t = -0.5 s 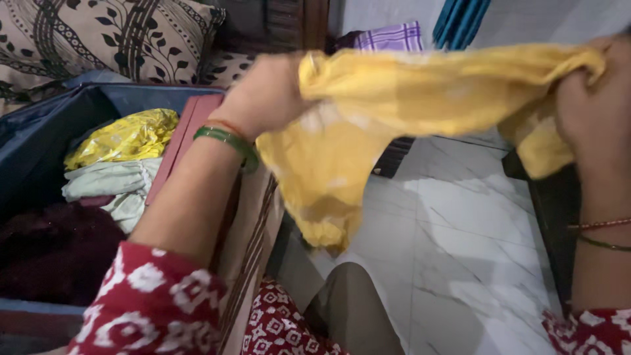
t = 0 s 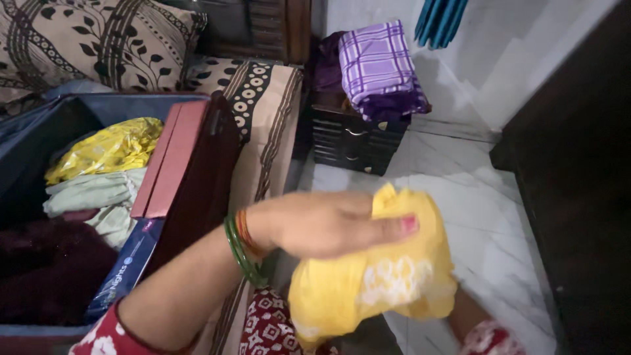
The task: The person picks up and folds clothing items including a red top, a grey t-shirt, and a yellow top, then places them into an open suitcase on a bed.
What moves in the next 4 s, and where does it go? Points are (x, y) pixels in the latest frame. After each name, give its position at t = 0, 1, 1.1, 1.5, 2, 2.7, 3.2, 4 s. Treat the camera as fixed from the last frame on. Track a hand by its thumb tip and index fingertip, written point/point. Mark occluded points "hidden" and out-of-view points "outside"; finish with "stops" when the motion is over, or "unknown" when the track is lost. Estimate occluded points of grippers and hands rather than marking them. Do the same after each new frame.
yellow garment with white prints: (380, 268) (352, 220) (349, 213) (336, 188) (339, 188) (310, 170) (313, 155) (349, 179)
left hand: (416, 233)/(399, 257) (333, 182)/(345, 183) (332, 173)/(336, 175) (324, 117)/(317, 117) (298, 126)/(295, 126) (247, 103)/(245, 91) (249, 91)/(243, 70) (290, 154)/(295, 105)
right hand: (421, 171)/(415, 168) (369, 174)/(342, 174) (371, 165)/(342, 165) (366, 119)/(341, 120) (388, 86)/(371, 108) (374, 112)/(363, 106) (386, 79)/(383, 72) (431, 113)/(419, 106)

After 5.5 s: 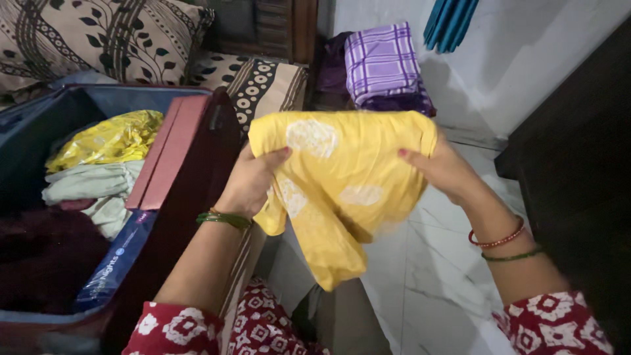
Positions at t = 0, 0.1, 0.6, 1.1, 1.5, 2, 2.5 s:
yellow garment with white prints: (340, 177) (337, 184) (319, 165) (329, 155) (327, 185) (345, 321) (304, 312)
left hand: (288, 150)/(292, 133) (282, 155)/(286, 140) (244, 139)/(243, 122) (241, 130)/(245, 115) (219, 160)/(221, 149) (215, 250)/(228, 239) (277, 317)/(285, 295)
right hand: (399, 151)/(406, 125) (406, 136)/(431, 112) (393, 135)/(387, 114) (418, 116)/(426, 105) (427, 151)/(438, 139) (423, 221)/(421, 194) (329, 287)/(334, 267)

